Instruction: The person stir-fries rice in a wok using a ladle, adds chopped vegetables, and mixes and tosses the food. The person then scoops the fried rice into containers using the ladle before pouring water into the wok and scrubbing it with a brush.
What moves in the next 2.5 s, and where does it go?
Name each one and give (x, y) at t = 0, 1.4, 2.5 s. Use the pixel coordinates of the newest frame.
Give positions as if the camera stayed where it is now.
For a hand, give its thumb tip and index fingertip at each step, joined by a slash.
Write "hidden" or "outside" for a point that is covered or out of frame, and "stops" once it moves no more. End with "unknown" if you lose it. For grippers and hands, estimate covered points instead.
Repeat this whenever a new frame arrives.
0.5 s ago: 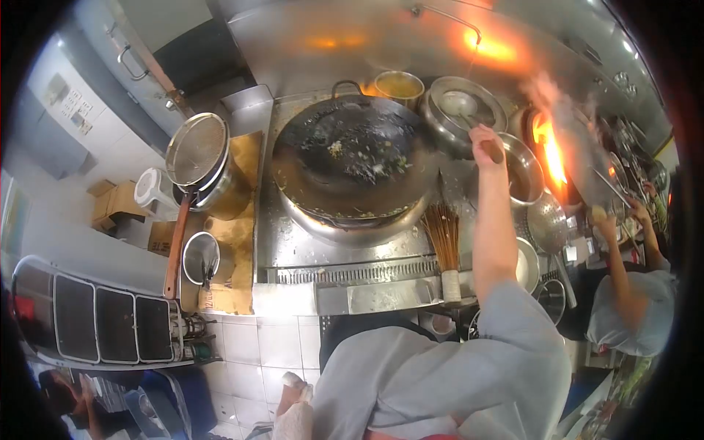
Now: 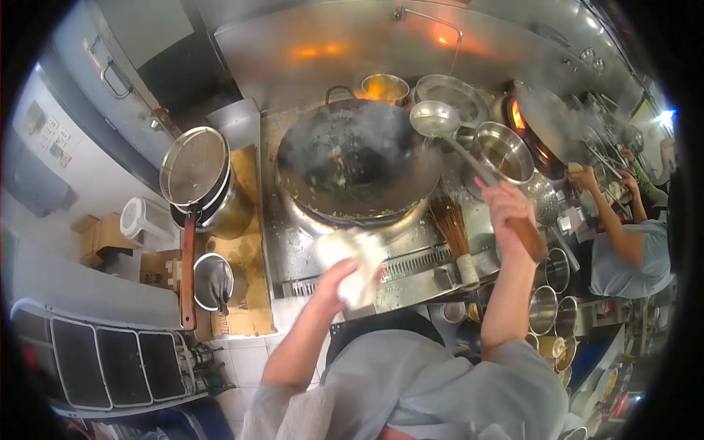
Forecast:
metal ladle with wooden handle: (473, 165) (323, 238) (319, 227)
bamboo wok brush: (454, 236) (361, 177) (361, 150)
white cloth: (352, 264) (300, 255) (300, 239)
left hand: (350, 263)/(371, 253) (291, 248)/(304, 242) (292, 232)/(303, 227)
right hand: (507, 183)/(482, 177) (399, 183)/(386, 164) (395, 155)/(379, 138)

